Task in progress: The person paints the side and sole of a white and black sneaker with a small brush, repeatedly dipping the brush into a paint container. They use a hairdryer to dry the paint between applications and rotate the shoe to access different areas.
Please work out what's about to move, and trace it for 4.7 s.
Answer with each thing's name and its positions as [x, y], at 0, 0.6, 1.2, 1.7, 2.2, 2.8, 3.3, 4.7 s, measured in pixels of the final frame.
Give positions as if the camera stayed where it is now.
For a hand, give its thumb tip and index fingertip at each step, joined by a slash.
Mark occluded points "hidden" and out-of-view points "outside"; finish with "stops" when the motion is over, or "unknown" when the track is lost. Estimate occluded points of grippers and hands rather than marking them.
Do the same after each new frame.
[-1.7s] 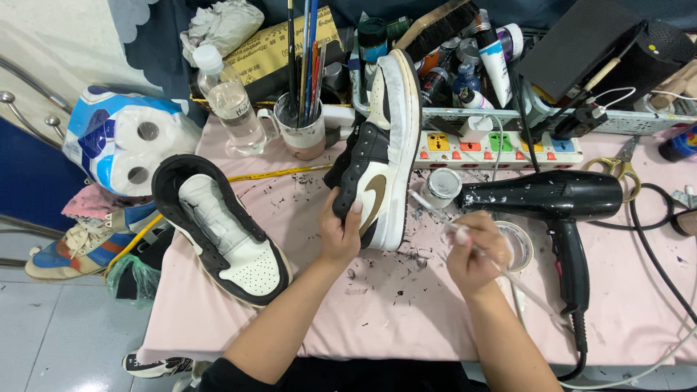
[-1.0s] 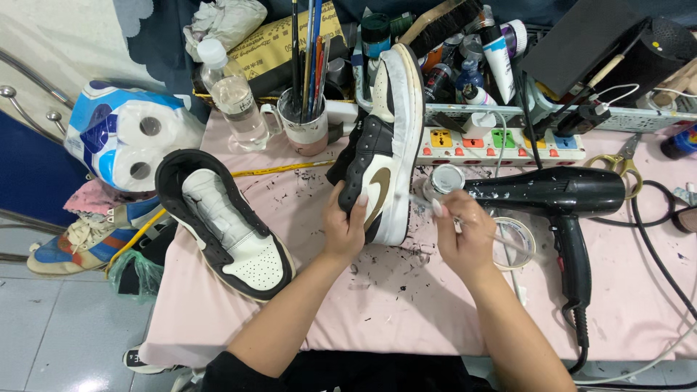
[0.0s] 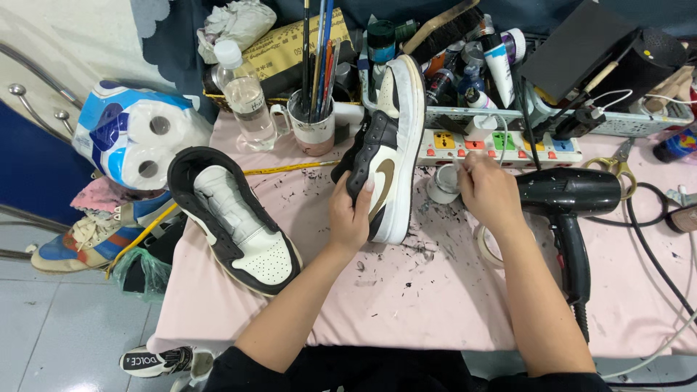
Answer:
thin paintbrush: [490, 174] [534, 167] [498, 209] [468, 244] [473, 266] [491, 219] [547, 173] [468, 200]
right hand: [458, 170]/[465, 168] [509, 161]/[509, 175] [427, 228]/[443, 233] [434, 227]/[450, 233] [435, 235]/[447, 246] [442, 206]/[452, 213] [514, 160]/[517, 169] [447, 193]/[457, 198]

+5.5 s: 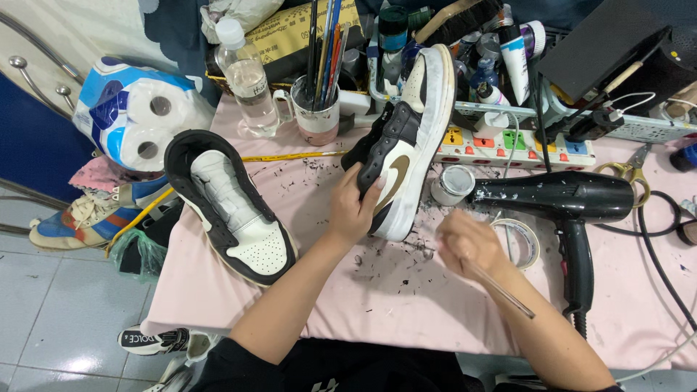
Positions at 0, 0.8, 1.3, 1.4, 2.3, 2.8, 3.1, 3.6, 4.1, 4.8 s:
white and black sneaker with brown swoosh: [409, 144] [411, 143] [410, 143] [409, 144] [415, 146] [417, 148] stops
thin paintbrush: [479, 270] [451, 265] [431, 296] [431, 282] [482, 208] [551, 188] [499, 169] [509, 173] [501, 180] [547, 173]
small jar of white paint: [453, 185] [453, 185] [453, 185] [453, 185] [453, 185] [453, 185] [453, 185] [458, 200] stops
right hand: [438, 230]/[452, 241] [428, 243]/[442, 253] [412, 256]/[423, 274] [413, 255]/[424, 267] [457, 195]/[471, 205] [504, 170]/[506, 177] [470, 171]/[479, 172] [477, 178]/[484, 179] [466, 184]/[475, 185] [515, 166]/[517, 179]

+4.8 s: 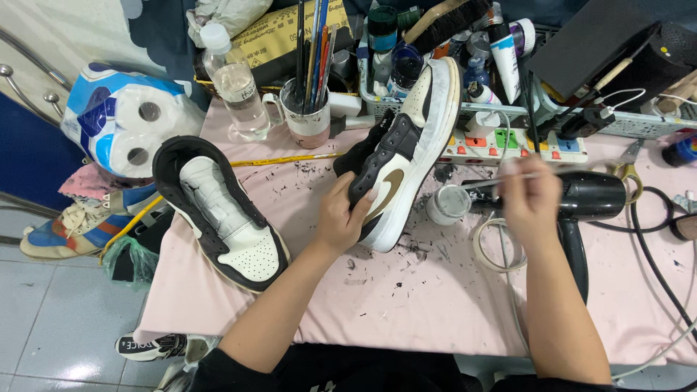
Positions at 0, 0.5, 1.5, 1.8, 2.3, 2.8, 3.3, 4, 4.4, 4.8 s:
thin paintbrush: [534, 174] [498, 236] [501, 239] [453, 267] [473, 259] [493, 246] [448, 265] [463, 273] [500, 222] [508, 218]
right hand: [503, 169]/[505, 181] [449, 203]/[466, 213] [447, 211]/[458, 221] [425, 243]/[434, 264] [443, 233]/[452, 240] [435, 224]/[444, 234] [425, 257]/[437, 265] [428, 234]/[442, 245] [462, 193]/[472, 204] [457, 189]/[467, 197]

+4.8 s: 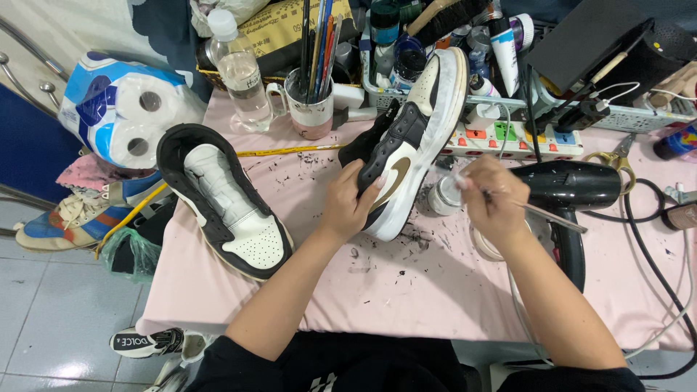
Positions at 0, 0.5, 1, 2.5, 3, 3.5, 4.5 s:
thin paintbrush: [514, 203] [466, 221] [524, 179] [554, 166] [573, 202] [609, 191] [464, 279]
right hand: [463, 176]/[473, 183] [440, 203]/[455, 213] [481, 151]/[496, 162] [493, 120]/[507, 134] [527, 167]/[523, 177] [583, 176]/[568, 186] [552, 232]/[575, 235]

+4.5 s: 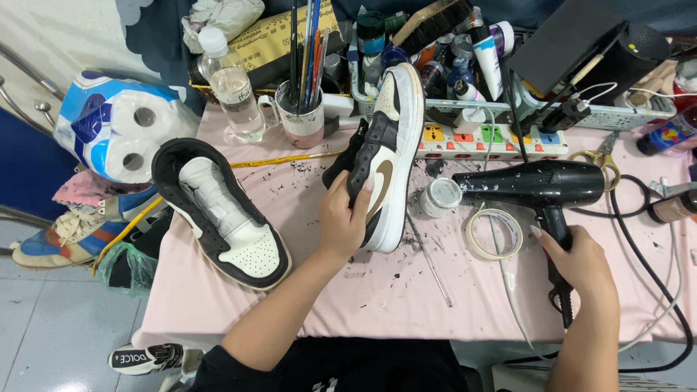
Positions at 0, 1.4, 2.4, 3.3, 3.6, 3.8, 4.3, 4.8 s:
white and black sneaker with brown swoosh: [387, 159] [385, 175] [385, 172] [386, 172] stops
black hair dryer: [542, 187] [562, 81] [526, 229] [550, 257] [554, 253] [537, 252] [527, 267] [570, 234]
right hand: [542, 232]/[564, 234] [558, 148]/[589, 116] [549, 257]/[568, 242] [590, 260]/[603, 236] [583, 256]/[599, 230] [572, 256]/[588, 228] [594, 257]/[595, 260] [603, 248]/[612, 248]

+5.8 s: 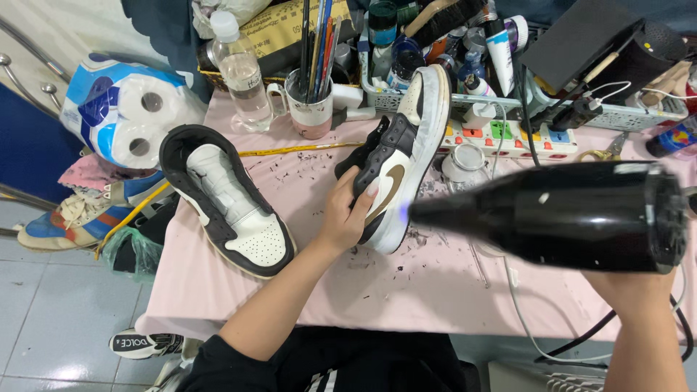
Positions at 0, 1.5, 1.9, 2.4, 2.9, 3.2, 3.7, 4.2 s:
white and black sneaker with brown swoosh: [403, 160] [398, 165] [399, 162] [398, 161] [401, 160] [384, 152] [367, 149] [365, 145]
thin paintbrush: [475, 256] [475, 256] [475, 256] [475, 256] [475, 256] [470, 233] [501, 172] [496, 169]
black hair dryer: [566, 216] [558, 216] [621, 119] [602, 172] [592, 187] stops
left hand: [375, 186]/[373, 186] [372, 185]/[370, 185] [372, 182]/[373, 183] [370, 176]/[371, 176] [372, 178]/[367, 185] [362, 174]/[363, 177] [354, 171]/[357, 170] [344, 181]/[351, 177]
right hand: [578, 239]/[603, 220] [567, 234]/[604, 206] [625, 185]/[641, 178] [586, 214]/[596, 223] [483, 240]/[493, 231] [457, 250]/[472, 236] [489, 193]/[501, 173] [475, 151]/[477, 154]

